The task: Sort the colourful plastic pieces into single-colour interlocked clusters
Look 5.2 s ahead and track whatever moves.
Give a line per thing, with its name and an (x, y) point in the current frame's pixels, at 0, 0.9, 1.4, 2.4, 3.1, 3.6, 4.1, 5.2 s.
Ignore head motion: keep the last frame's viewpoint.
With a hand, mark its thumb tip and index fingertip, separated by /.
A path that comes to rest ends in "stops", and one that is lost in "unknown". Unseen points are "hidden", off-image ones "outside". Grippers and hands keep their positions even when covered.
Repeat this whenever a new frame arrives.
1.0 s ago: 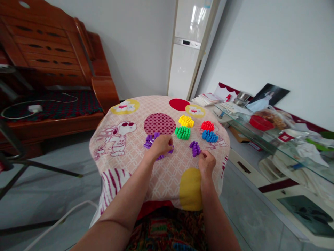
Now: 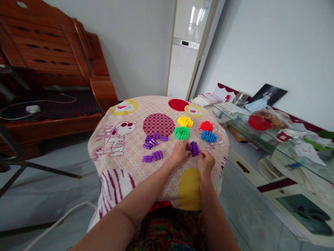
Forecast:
purple plastic piece: (157, 155) (168, 147) (184, 138) (185, 149) (187, 148) (189, 149) hidden hidden
purple plastic piece: (156, 136) (156, 136) (156, 136) (156, 136) (156, 136) (156, 136) (159, 135) (193, 148)
left hand: (188, 152)/(189, 149) (168, 151)/(172, 147) (184, 141)/(185, 138) (185, 153)/(185, 149) (185, 152)/(186, 146) (182, 150)/(184, 142) (158, 137)/(161, 137) (191, 152)/(193, 152)

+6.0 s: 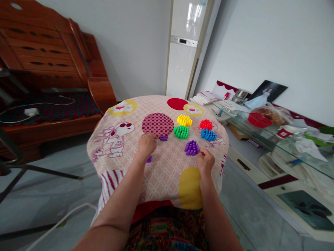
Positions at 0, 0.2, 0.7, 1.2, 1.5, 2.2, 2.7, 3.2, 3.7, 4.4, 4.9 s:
purple plastic piece: (165, 140) (168, 139) (176, 138) (185, 143) (185, 144) hidden hidden hidden hidden hidden hidden
purple plastic piece: (163, 138) (163, 138) (163, 138) (163, 138) (163, 138) (166, 138) (180, 148) (186, 148) hidden hidden hidden
purple plastic piece: (146, 137) (146, 137) (146, 137) (146, 137) (146, 137) (146, 137) (146, 137) (146, 137) (161, 140) (180, 143) hidden
left hand: (152, 141)/(156, 138) (151, 139)/(154, 138) (174, 140)/(178, 138) (184, 141)/(186, 141) (182, 139)/(185, 138) (165, 138)/(167, 136) (175, 148)/(183, 145) (180, 151)/(189, 146) (155, 135)/(157, 130) (179, 145)/(182, 141) (174, 145)/(180, 138)

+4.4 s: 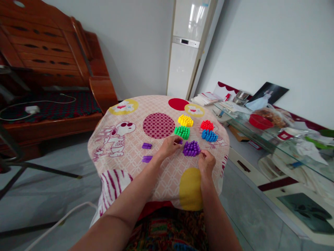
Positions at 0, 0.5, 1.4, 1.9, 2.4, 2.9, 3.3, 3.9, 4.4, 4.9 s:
purple plastic piece: (147, 146) (147, 146) (178, 134) (190, 135) (189, 138) (189, 140) hidden hidden hidden hidden
purple plastic piece: (147, 159) (147, 159) (147, 159) (147, 159) (147, 159) (147, 159) (147, 159) (151, 158) (195, 153) hidden
left hand: (180, 146)/(183, 141) (175, 146)/(180, 139) (178, 138)/(181, 136) (189, 137)/(193, 136) (190, 139)/(192, 139) (186, 140)/(191, 140) (179, 139)/(183, 136) (153, 160)/(153, 159) (194, 155)/(195, 156) (180, 131)/(181, 128)

